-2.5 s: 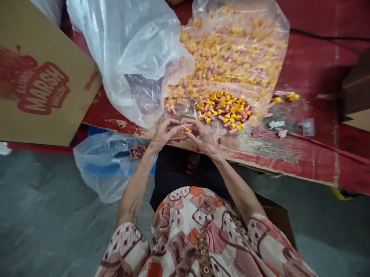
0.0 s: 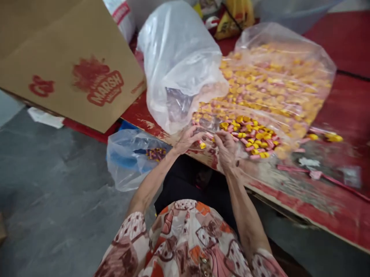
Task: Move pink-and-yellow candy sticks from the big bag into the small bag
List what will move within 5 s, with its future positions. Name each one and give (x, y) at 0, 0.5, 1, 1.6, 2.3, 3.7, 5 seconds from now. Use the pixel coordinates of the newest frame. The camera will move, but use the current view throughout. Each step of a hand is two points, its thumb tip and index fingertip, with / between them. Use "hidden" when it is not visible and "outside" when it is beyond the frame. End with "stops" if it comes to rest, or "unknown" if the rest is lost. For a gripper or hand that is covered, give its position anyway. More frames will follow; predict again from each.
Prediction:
pink candy stick with yellow cap: (202, 145) (204, 147) (206, 144) (209, 141) (166, 150) hidden hidden
pink candy stick with yellow cap: hidden hidden hidden hidden (208, 134) (201, 140) hidden
left hand: (205, 132)/(203, 130) (209, 139)/(209, 137) (209, 138)/(209, 136) (210, 134)/(207, 134) (168, 145)/(167, 144) (202, 132)/(201, 128) (194, 130)/(193, 130)
right hand: (214, 134)/(215, 135) (232, 141)/(227, 132) (230, 139)/(230, 130) (232, 137)/(238, 130) (207, 134)/(206, 134) unknown

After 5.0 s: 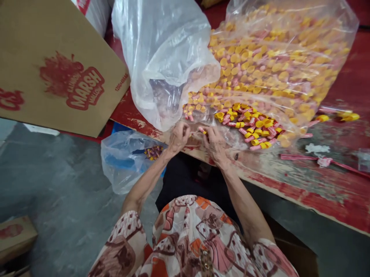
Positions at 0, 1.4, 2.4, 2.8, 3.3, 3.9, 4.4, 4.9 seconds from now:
pink candy stick with yellow cap: (203, 131) hidden hidden (156, 150) hidden hidden hidden hidden
left hand: (186, 124)/(186, 125) (206, 134)/(204, 133) (204, 130)/(204, 130) (156, 145)/(155, 146) (170, 102)/(167, 99) (182, 119)/(183, 118) (208, 130)/(205, 130) (208, 125)/(204, 128)
right hand: (205, 134)/(200, 129) (228, 132)/(223, 127) (226, 110)/(226, 109) (207, 124)/(209, 131) (205, 128)/(206, 133) (209, 125)/(210, 130) (225, 125)/(219, 127) (219, 112)/(220, 109)

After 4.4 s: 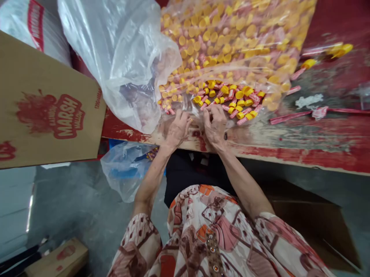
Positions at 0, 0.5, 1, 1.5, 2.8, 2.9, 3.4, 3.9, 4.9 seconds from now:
pink candy stick with yellow cap: (189, 120) (189, 124) hidden hidden (190, 130) (190, 129) (186, 125) (179, 128) (178, 128)
pink candy stick with yellow cap: hidden hidden (189, 114) hidden hidden hidden hidden (176, 121) (176, 120)
left hand: (191, 119)/(189, 120) (188, 114)/(186, 118) (179, 124)/(182, 121) (153, 93)/(152, 96) (190, 120)/(190, 118) (192, 120)/(191, 118) (187, 116)/(185, 115) (174, 117)/(172, 120) (172, 118)/(172, 119)
right hand: (205, 109)/(201, 113) (196, 97)/(196, 93) (192, 119)/(187, 115) (191, 120)/(185, 118) (210, 108)/(202, 104) (213, 105)/(205, 103) (210, 105)/(204, 108) (198, 143)/(193, 135) (300, 135)/(285, 137)

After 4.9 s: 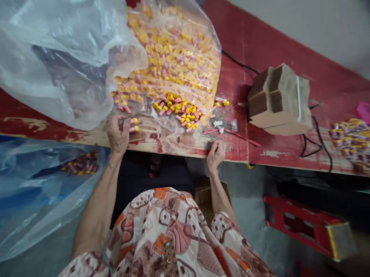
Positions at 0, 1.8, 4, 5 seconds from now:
left hand: (128, 117)/(127, 118) (132, 120)/(130, 121) (170, 120)/(168, 115) (105, 97)/(112, 96)
right hand: (217, 141)/(210, 143) (221, 140)/(216, 137) (222, 141)/(220, 136) (219, 142)/(217, 143)

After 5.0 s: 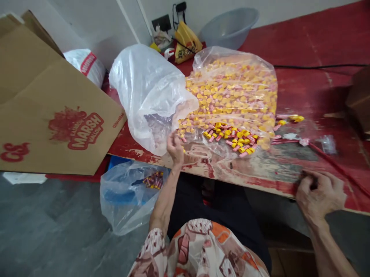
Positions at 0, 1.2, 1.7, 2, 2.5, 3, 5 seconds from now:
pink candy stick with yellow cap: hidden hidden (191, 160) (191, 162) (212, 156) (213, 156) hidden
right hand: (304, 174)/(300, 174) (308, 169)/(300, 160) (234, 143)/(231, 141) (222, 146)/(217, 142) (223, 157)/(217, 151) (259, 158)/(250, 154) (225, 128)/(226, 131)

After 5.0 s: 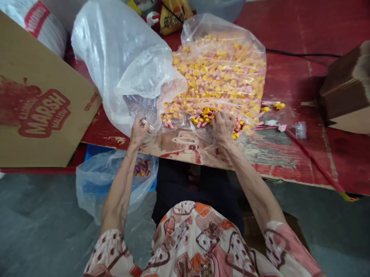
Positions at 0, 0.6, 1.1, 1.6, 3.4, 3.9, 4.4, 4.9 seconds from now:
pink candy stick with yellow cap: hidden (201, 134) (207, 142) (204, 147) hidden (191, 142) (212, 152) (201, 152)
pink candy stick with yellow cap: hidden hidden hidden hidden hidden (194, 135) (214, 145) (203, 143)
left hand: (150, 122)/(147, 117) (187, 126)/(184, 126) (207, 140)/(200, 138) (204, 143)/(197, 143) (156, 103)/(147, 104) (196, 132)/(191, 132) (216, 142)/(206, 140) (205, 141)/(197, 140)
right hand: (211, 113)/(211, 116) (202, 132)/(201, 133) (214, 115)/(202, 129) (213, 123)/(204, 127) (205, 131)/(203, 132) (195, 130)/(195, 136) (222, 110)/(203, 120) (221, 119)/(207, 126)

